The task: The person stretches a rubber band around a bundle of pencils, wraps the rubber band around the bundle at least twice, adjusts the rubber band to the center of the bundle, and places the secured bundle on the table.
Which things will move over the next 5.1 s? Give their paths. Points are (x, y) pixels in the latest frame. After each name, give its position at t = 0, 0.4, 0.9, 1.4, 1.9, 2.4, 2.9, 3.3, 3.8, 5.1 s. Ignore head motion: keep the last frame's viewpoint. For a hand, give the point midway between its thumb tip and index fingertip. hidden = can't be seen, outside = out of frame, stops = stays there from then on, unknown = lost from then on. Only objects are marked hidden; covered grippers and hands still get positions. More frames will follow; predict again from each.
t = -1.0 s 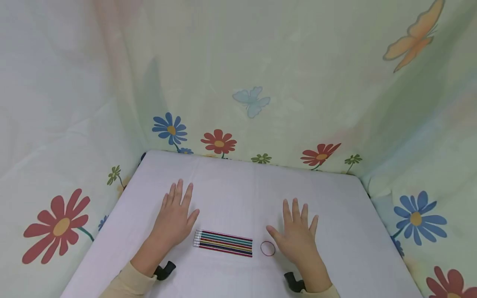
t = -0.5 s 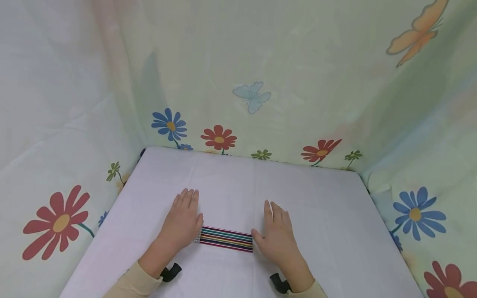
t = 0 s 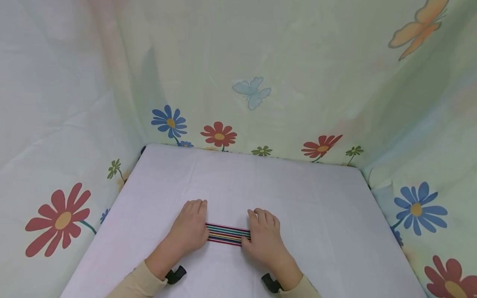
bundle of colored pencils: (224, 235) (225, 235) (225, 232) (226, 231) (226, 229) (226, 224) (227, 219) stops
left hand: (214, 213) (219, 225) (218, 229) (220, 227) (221, 226) (222, 222) (225, 217) (224, 214) (222, 214) (221, 217)
right hand: (258, 223) (253, 233) (251, 233) (251, 233) (250, 232) (250, 225) (252, 221) (251, 219) (256, 218) (273, 236)

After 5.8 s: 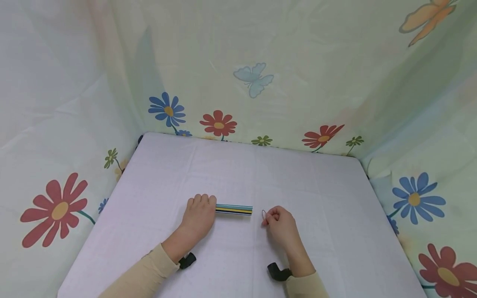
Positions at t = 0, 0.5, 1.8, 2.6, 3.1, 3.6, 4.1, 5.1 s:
bundle of colored pencils: (225, 209) (225, 208) (230, 202) (233, 200) (233, 194) (231, 191) (232, 193) (234, 200)
red rubber band: (264, 215) (265, 211) (258, 208) (256, 207) (255, 201) (254, 202) (254, 202) (256, 206)
left hand: (221, 209) (221, 209) (224, 202) (227, 202) (228, 199) (227, 195) (227, 195) (229, 198)
right hand: (278, 216) (277, 207) (269, 203) (258, 211) (259, 213) (279, 199) (275, 202) (264, 207)

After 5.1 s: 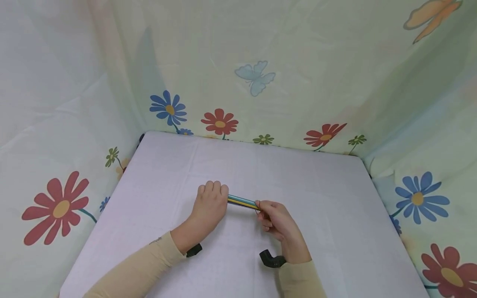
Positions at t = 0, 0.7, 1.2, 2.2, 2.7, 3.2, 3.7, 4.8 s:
right hand: (266, 206) (265, 208) (259, 210) (262, 205) (285, 199) (285, 200) (282, 201) (278, 201)

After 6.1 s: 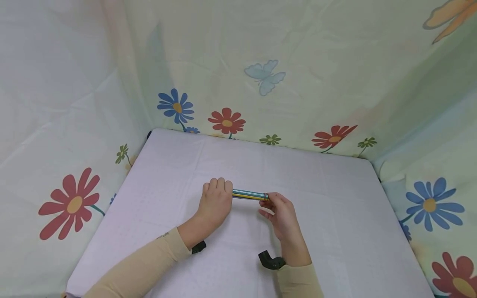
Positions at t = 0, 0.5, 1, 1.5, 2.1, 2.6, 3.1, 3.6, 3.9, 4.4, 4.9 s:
red rubber band: (267, 198) (267, 197) (264, 198) (262, 200) (263, 199) (260, 205) (260, 199) (257, 200) (255, 201) (254, 199) (252, 198)
right hand: (276, 195) (273, 197) (271, 197) (268, 200) (272, 201) (263, 204) (268, 201) (258, 201) (266, 202) (255, 201) (261, 200)

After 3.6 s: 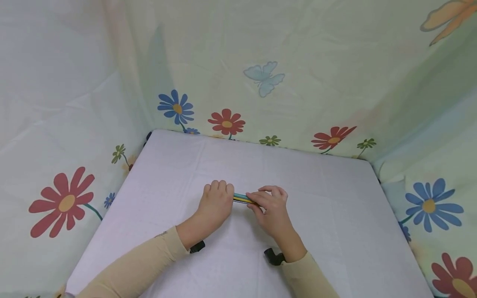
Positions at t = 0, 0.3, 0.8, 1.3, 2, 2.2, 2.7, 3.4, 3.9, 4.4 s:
red rubber band: (256, 201) (254, 201) (253, 200) (252, 198) (248, 198) (248, 197) (245, 197) (245, 198) (244, 197) (243, 195)

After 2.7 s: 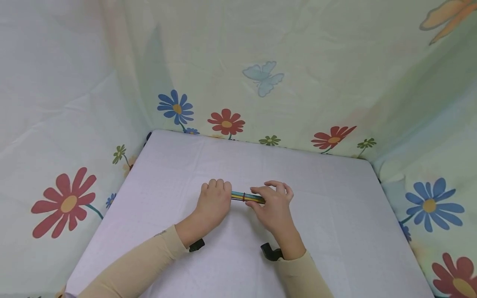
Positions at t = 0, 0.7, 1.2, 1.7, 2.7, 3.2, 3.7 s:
right hand: (257, 197) (254, 199) (255, 196) (263, 198) (266, 201) (264, 202) (264, 206)

